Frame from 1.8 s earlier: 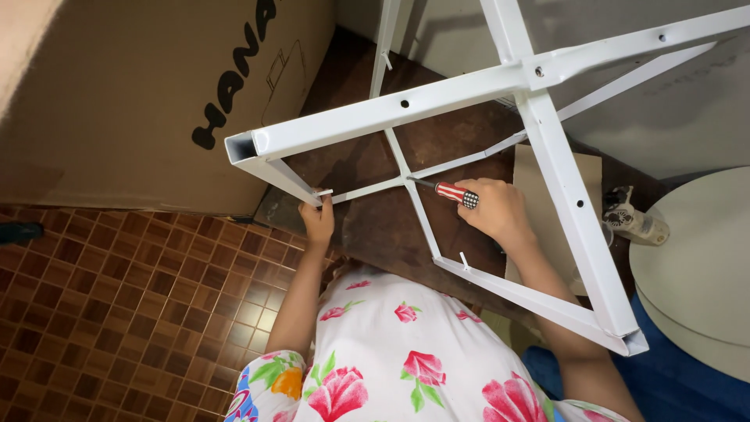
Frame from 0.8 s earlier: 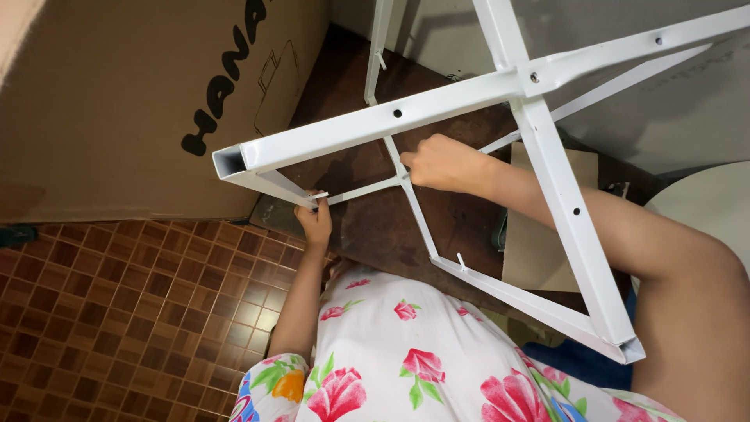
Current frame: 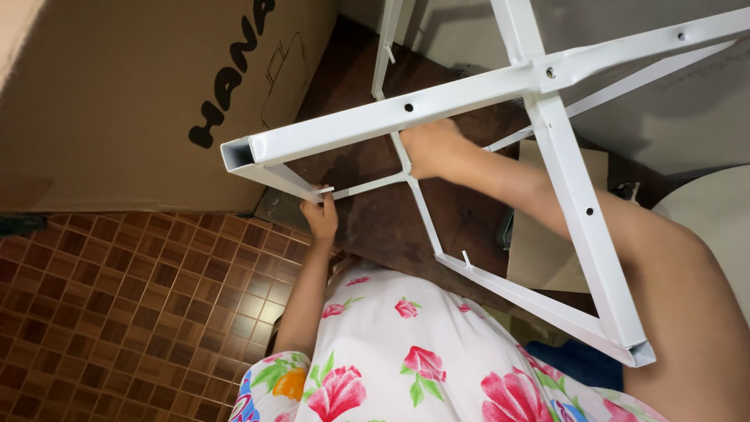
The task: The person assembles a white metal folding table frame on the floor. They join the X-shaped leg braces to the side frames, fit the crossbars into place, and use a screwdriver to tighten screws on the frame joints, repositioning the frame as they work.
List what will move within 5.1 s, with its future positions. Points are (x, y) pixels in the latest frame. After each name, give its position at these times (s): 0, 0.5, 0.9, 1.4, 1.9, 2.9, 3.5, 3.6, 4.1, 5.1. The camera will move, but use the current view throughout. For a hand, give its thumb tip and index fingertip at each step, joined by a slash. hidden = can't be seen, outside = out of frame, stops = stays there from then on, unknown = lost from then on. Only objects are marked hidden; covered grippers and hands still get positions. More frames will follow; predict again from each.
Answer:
white metal table frame: (498, 131) (498, 123) (507, 118) (499, 130) (496, 126) (487, 119) (528, 125) (531, 128) (532, 139) (530, 141)
screwdriver with flag-pattern handle: hidden (429, 163) (440, 170) (541, 269) (552, 282) (566, 269) (590, 293) (581, 293) (579, 260) (585, 248)
left hand: (327, 188)/(326, 191) (326, 188)/(326, 190) (333, 191)/(327, 187) (318, 205)/(315, 183) (323, 212)/(329, 209) (330, 233)/(310, 215) (539, 87)/(480, 4) (556, 67)/(520, 3) (542, 86)/(523, 26) (551, 103)/(507, 6)
right hand: (420, 171)/(416, 148) (431, 161)/(446, 154) (448, 181)/(455, 164) (543, 283)/(517, 269) (543, 301)/(518, 273) (562, 283)/(534, 260) (569, 291)/(545, 281) (560, 286)/(537, 283) (533, 263)/(540, 266) (578, 247)/(581, 244)

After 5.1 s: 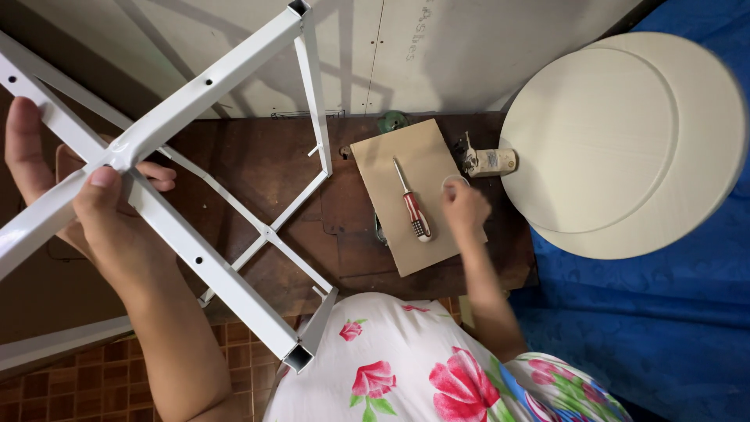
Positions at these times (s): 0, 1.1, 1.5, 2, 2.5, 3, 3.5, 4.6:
white metal table frame: (176, 193) (121, 190) (101, 190) (79, 182) (68, 184) (85, 196) (96, 204) (124, 202)
small silver screw: hidden hidden (379, 148) (79, 151) (63, 161) (48, 171) (51, 171) (110, 165)
left hand: (118, 175)/(33, 120) (75, 181)/(56, 124) (66, 193)/(50, 123) (44, 191)/(46, 120) (43, 191)/(35, 117) (57, 213)/(53, 126) (74, 191)/(30, 122) (102, 224)/(49, 164)
right hand: (444, 193)/(447, 189) (468, 176)/(477, 172) (382, 145)/(382, 131) (98, 147)/(69, 122) (65, 189)/(18, 158) (93, 180)/(55, 167) (97, 172)/(53, 168) (165, 145)/(112, 138)

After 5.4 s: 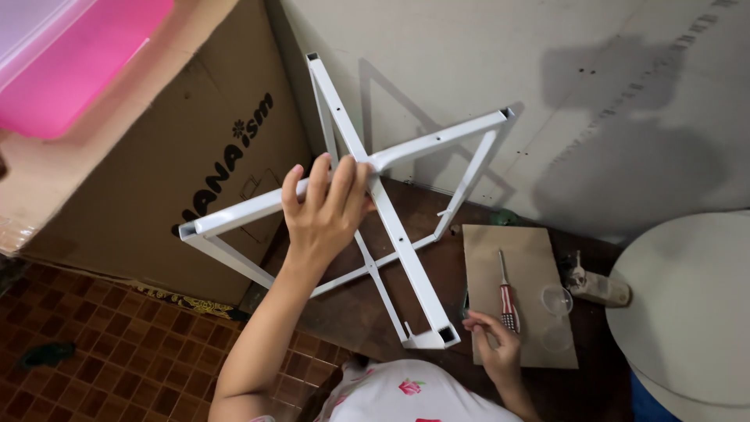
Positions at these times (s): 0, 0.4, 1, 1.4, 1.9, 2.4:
white metal table frame: (369, 205) (363, 233) (405, 244) (452, 236) (393, 214) (364, 212)
left hand: (373, 178)/(357, 162) (300, 141)/(293, 125) (277, 169)/(265, 154) (294, 229)/(304, 233) (340, 269)/(358, 271) (347, 273)/(363, 272)
right hand: (476, 326)/(471, 311) (449, 332)/(444, 318) (513, 311)/(525, 287) (608, 279)/(618, 244) (423, 189)/(426, 149) (350, 195)/(349, 164)

